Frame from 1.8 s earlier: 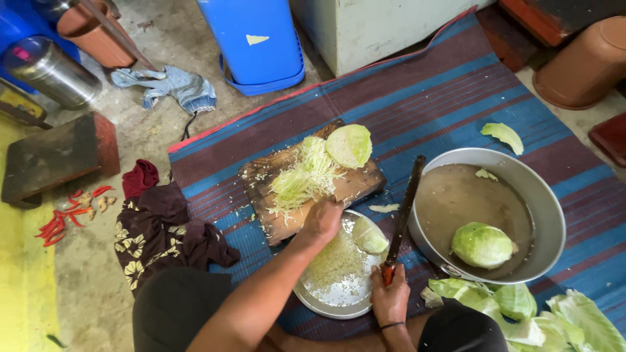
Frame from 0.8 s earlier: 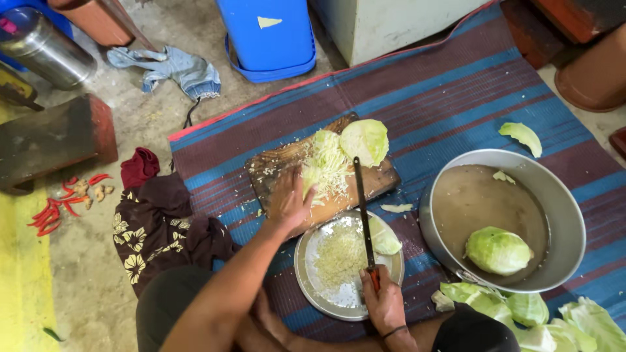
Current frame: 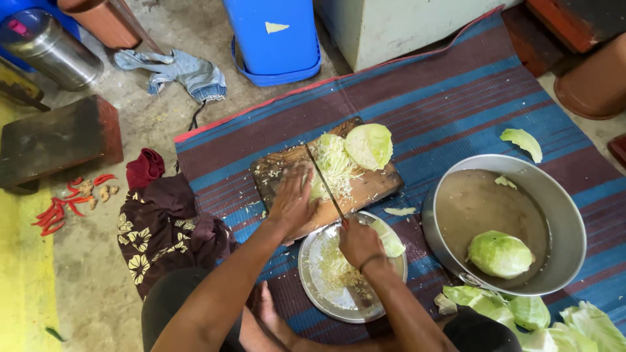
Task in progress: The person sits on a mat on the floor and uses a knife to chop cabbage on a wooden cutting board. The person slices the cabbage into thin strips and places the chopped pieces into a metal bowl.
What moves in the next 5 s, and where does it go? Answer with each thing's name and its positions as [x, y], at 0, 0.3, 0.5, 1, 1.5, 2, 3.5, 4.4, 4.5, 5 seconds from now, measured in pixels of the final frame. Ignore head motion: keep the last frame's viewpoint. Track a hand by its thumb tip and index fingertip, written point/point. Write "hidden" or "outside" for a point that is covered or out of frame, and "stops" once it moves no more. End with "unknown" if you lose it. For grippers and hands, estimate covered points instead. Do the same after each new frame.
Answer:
long knife with orange handle: [328, 190] [321, 180] [320, 181] [317, 180] [319, 184] [315, 183] [350, 196] [367, 200] [368, 202] [373, 204]
bunch of shredded cabbage: [311, 186] [305, 177] [302, 175] [301, 173] [303, 186] [303, 182] [312, 181] [297, 183] [297, 183] [297, 189]
left hand: [319, 199]/[310, 169] [313, 196]/[315, 171] [311, 194]/[313, 171] [308, 191]/[310, 165] [303, 197]/[304, 176] [305, 190]/[305, 186] [322, 199]/[314, 168] [333, 200]/[338, 192] [332, 199]/[336, 193] [305, 167]/[305, 156]
right hand: [342, 229]/[352, 226] [338, 231]/[348, 219] [340, 234]/[349, 216] [328, 235]/[338, 223] [329, 228]/[339, 223] [322, 230]/[337, 225] [353, 246]/[363, 245] [366, 256]/[378, 254] [368, 256]/[378, 256] [371, 258]/[380, 258]

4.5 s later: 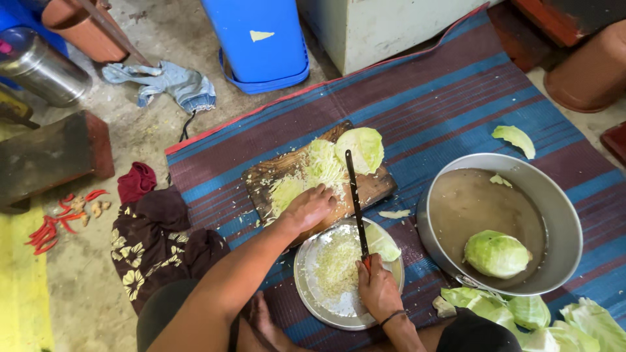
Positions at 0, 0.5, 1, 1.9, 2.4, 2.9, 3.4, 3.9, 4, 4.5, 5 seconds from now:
long knife with orange handle: [357, 209] [362, 211] [334, 215] [292, 177] [292, 176] [295, 186] [304, 206] [287, 184] [297, 196] [292, 189] [292, 197]
bunch of shredded cabbage: [287, 193] [286, 198] [295, 191] [289, 198] [287, 199] [287, 202] [290, 210] [284, 207] [285, 200] [286, 204] [286, 208]
left hand: [321, 207]/[326, 200] [292, 176]/[293, 165] [303, 202]/[287, 175] [297, 208]/[288, 184] [296, 210]/[286, 184] [295, 211]/[286, 183] [299, 218]/[283, 184] [294, 221]/[286, 191] [291, 216]/[287, 188] [298, 218]/[289, 188] [293, 222]/[284, 193]
right hand: [359, 264]/[369, 263] [362, 266]/[371, 265] [344, 264]/[353, 262] [310, 215]/[318, 212] [308, 221]/[317, 215] [313, 230]/[318, 226] [317, 249]/[327, 244] [308, 229]/[315, 224] [313, 241]/[320, 234] [309, 232]/[316, 226] [305, 241]/[319, 233]

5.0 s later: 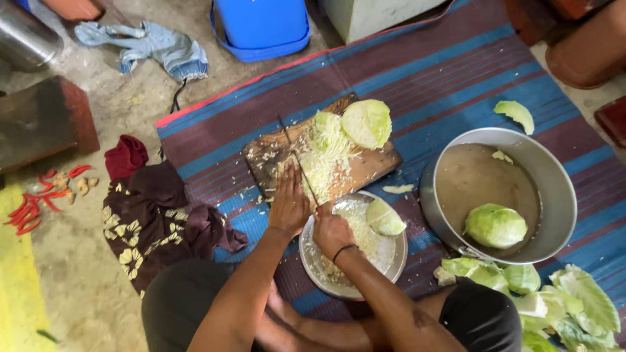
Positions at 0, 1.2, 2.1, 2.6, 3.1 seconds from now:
left hand: [305, 196]/[296, 166] [307, 190]/[297, 162] [303, 189]/[303, 179] [299, 190]/[301, 181] [301, 195]/[304, 176]
right hand: [317, 215]/[329, 208] [326, 222]/[331, 218] stops

